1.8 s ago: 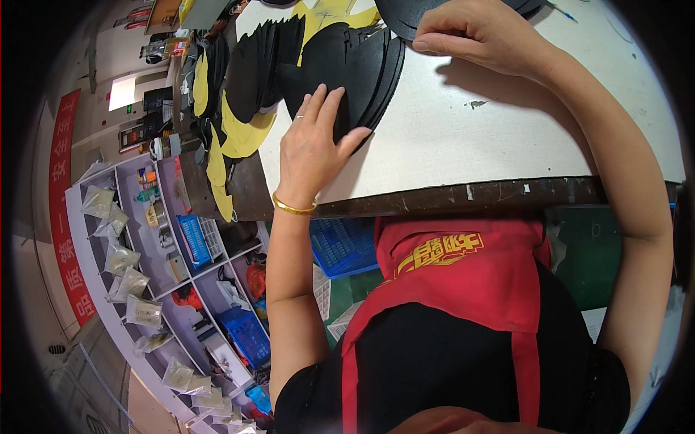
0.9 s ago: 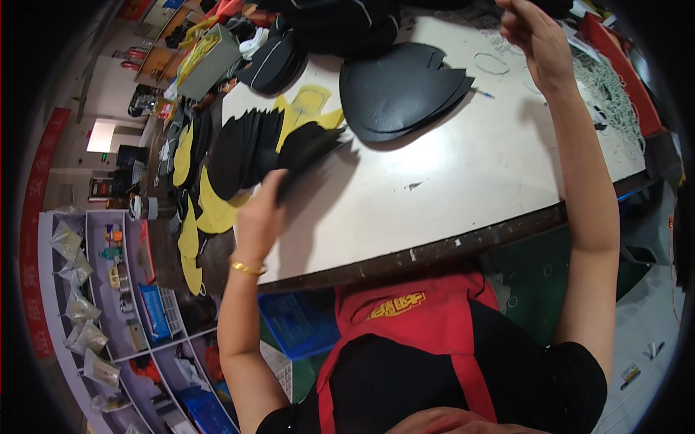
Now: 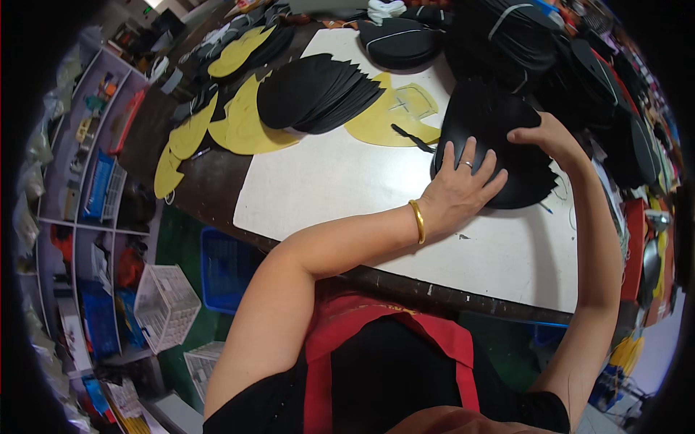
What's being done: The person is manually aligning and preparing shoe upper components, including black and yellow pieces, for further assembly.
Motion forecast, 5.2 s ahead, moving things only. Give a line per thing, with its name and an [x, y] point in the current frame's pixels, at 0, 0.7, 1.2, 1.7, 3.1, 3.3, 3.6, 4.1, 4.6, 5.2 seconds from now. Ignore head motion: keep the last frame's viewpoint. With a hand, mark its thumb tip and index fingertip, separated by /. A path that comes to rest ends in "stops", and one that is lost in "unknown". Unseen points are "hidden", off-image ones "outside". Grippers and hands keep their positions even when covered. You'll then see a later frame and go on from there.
yellow slotted marking template: [391, 115] [393, 131] [421, 195] [439, 194] [437, 256] [436, 256] [441, 254] stops
thin marking pen: [545, 207] [545, 207] [545, 207] [539, 195] [496, 210] [496, 209] [491, 206] [464, 209] [462, 238] [492, 220]
stack of black shoe uppers: [494, 146] [320, 88] [363, 94] [375, 103] [375, 142] stops
left hand: [481, 193]/[499, 173] [351, 142]/[365, 112] [375, 147]/[383, 113] [369, 132]/[378, 121] [415, 275]/[428, 243] [415, 274]/[428, 245] [420, 274]/[429, 249] [425, 276]/[433, 248] [424, 274]/[430, 246] [420, 272]/[428, 244]
right hand: [512, 139]/[509, 127] [379, 89]/[384, 80] [485, 228]/[476, 207] [534, 185]/[533, 190] [481, 220]/[488, 218] [481, 218]/[489, 217] [500, 191]/[498, 197] [468, 204]/[472, 205] [450, 232]/[458, 232] [490, 227]/[491, 223]

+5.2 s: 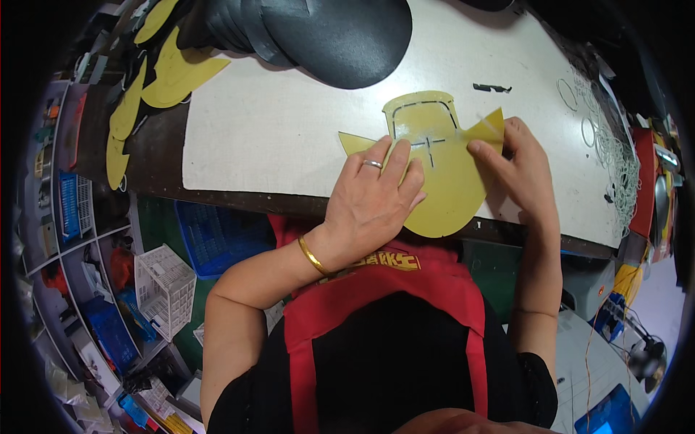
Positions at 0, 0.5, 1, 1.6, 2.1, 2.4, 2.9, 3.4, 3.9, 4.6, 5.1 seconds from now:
yellow slotted marking template: [432, 167] [558, 107] [424, 157] [418, 159] [424, 156] [428, 157] [423, 157] [424, 156] [421, 158] [435, 152] [430, 155]
thin marking pen: [494, 128] [489, 114] [483, 98] [460, 105] [391, 101] [437, 59] [448, 97] [434, 133] [484, 116] [499, 99] [482, 101]
black shoe upper piece: hidden [396, 145] hidden hidden hidden hidden hidden hidden hidden [541, 116] [541, 116]
black shoe upper piece: hidden [361, 82] [356, 88] [356, 88] [356, 88] [356, 88] [356, 88] [356, 88] [356, 88] [371, 119] hidden
left hand: [410, 196]/[415, 160] [418, 230]/[425, 201] [405, 201]/[401, 151] [403, 204]/[399, 156] [411, 202]/[402, 157] [415, 204]/[405, 157] [412, 206]/[399, 160] [408, 205]/[396, 154] [403, 201]/[395, 154] [414, 203]/[411, 153] [413, 206]/[407, 160]
right hand: [491, 137]/[490, 133] [606, 138]/[601, 127] [461, 107]/[468, 111] [450, 108]/[462, 104] [382, 98]/[386, 102] [423, 51]/[413, 69] [438, 91]/[441, 88] [431, 128]/[436, 125] [476, 114]/[475, 108] [470, 105]/[478, 103] [456, 105]/[469, 98]

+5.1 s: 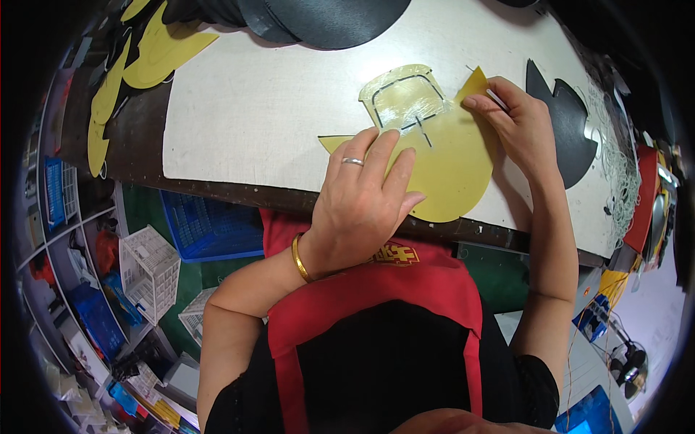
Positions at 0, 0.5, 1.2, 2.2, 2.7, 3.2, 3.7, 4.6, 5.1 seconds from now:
yellow slotted marking template: [431, 148] [432, 149] [428, 148] [451, 141] [418, 154] [417, 154] [419, 154] [422, 154] [416, 151]
thin marking pen: [494, 98] [417, 93] [456, 138] [484, 120] [495, 114] [471, 105] [472, 103] [460, 125] [432, 46]
left hand: [409, 201]/[408, 153] [410, 200]/[408, 154] [408, 199]/[407, 154] [407, 236]/[412, 219] [395, 196]/[396, 152] [390, 196]/[394, 153] [394, 197]/[397, 154] [397, 197]/[399, 153] [396, 191]/[398, 148]
right hand: [464, 98]/[477, 92] [407, 81]/[404, 85] [454, 128]/[462, 129] [527, 116]/[522, 120] [464, 108]/[474, 103] [471, 84]/[460, 93] [454, 80]/[467, 84] [432, 117]/[452, 118] [448, 28]/[440, 33]

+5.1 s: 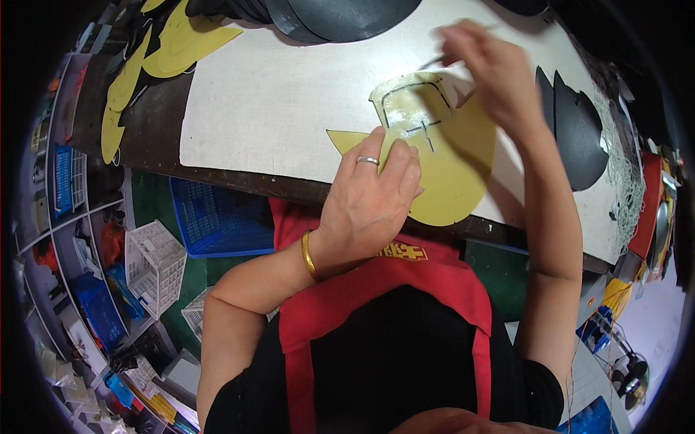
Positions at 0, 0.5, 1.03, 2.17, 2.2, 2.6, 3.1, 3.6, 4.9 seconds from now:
yellow slotted marking template: [432, 152] [495, 131] [492, 140] [427, 153] [429, 154] [429, 147] [432, 148] [428, 147] [425, 140]
thin marking pen: [451, 52] hidden hidden [495, 117] [497, 117] [443, 98] [472, 105] [491, 140] [499, 101]
black shoe upper piece: hidden hidden [382, 137] hidden hidden hidden hidden hidden [585, 147]
left hand: [411, 190]/[416, 148] [399, 143]/[410, 100] [437, 247]/[446, 228] [406, 195]/[407, 151] [406, 194]/[408, 151] [410, 187]/[411, 147] [413, 188]/[413, 148] [412, 187]/[414, 144] [401, 186]/[402, 139]
right hand: [467, 36]/[459, 40] [566, 129]/[558, 123] [559, 138]/[554, 135] [468, 114]/[482, 106] [470, 114]/[483, 107] [442, 81]/[438, 87] [453, 97]/[462, 103] [482, 105]/[481, 103] [474, 104]/[480, 101]

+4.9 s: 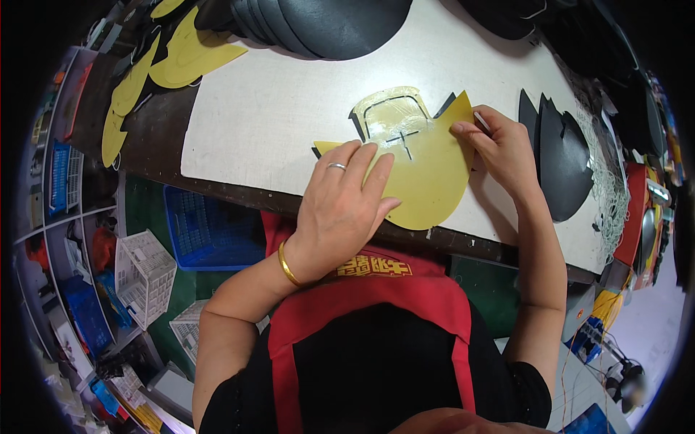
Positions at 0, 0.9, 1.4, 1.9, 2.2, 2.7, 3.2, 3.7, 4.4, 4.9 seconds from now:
yellow slotted marking template: [410, 161] [408, 162] [413, 161] [415, 163] [414, 163] [409, 162] [586, 153] [425, 170] [418, 171] [425, 172]
thin marking pen: [481, 122] [472, 116] [444, 113] [446, 124] [454, 134] [468, 130] [485, 139] [501, 150] [482, 156] [430, 108]
black shoe upper piece: [356, 125] hidden hidden hidden hidden hidden [565, 154] stops
left hand: [388, 204]/[389, 159] [394, 204]/[391, 162] [399, 204]/[397, 163] [402, 207]/[399, 164] [402, 203]/[397, 161] [391, 201]/[394, 162] [398, 167]/[395, 153] [395, 193]/[405, 155] [396, 195]/[404, 160] [401, 195]/[406, 162]
right hand: [457, 125]/[464, 122] [448, 121]/[458, 113] [439, 97]/[441, 94] [435, 117]/[445, 121] [429, 130]/[441, 129] [453, 135]/[465, 131] [621, 180]/[618, 172] [476, 148]/[482, 148] [468, 149]/[483, 149] [422, 100]/[423, 105]

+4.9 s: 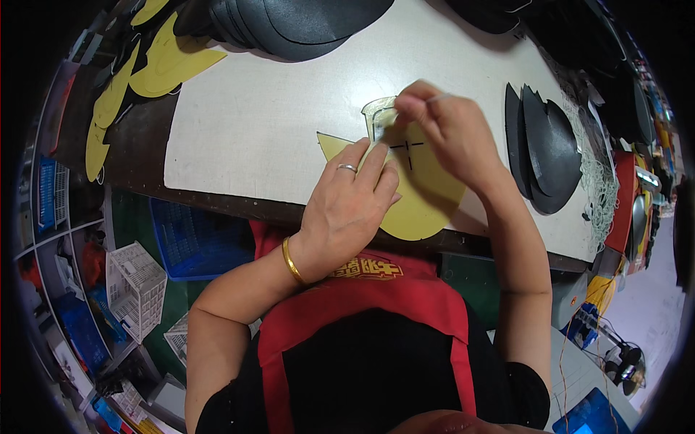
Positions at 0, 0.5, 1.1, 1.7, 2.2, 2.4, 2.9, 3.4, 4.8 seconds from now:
yellow slotted marking template: [412, 171] [413, 170] [411, 172] [416, 167] [532, 150] [535, 144] [413, 158] [393, 158] [400, 160]
thin marking pen: [415, 106] [440, 146] [451, 143] hidden hidden hidden hidden [460, 117] [411, 134]
black shoe upper piece: hidden hidden hidden hidden [543, 184] [548, 150] stops
black shoe upper piece: hidden hidden hidden hidden hidden [312, 23] [335, 148] hidden hidden
left hand: [387, 196]/[391, 162] [389, 196]/[389, 159] [387, 198]/[388, 160] [379, 190]/[385, 152] [306, 65]/[319, 31] [300, 62]/[319, 42] [399, 227]/[409, 208] [378, 191]/[376, 149] [383, 190]/[383, 152]
right hand: [406, 99]/[407, 104] [431, 137]/[439, 140] [433, 133]/[442, 139] [489, 121]/[488, 118] [572, 162]/[571, 164] [580, 160]/[575, 163] [480, 131]/[475, 132] [440, 115]/[446, 114] [402, 120]/[413, 121]

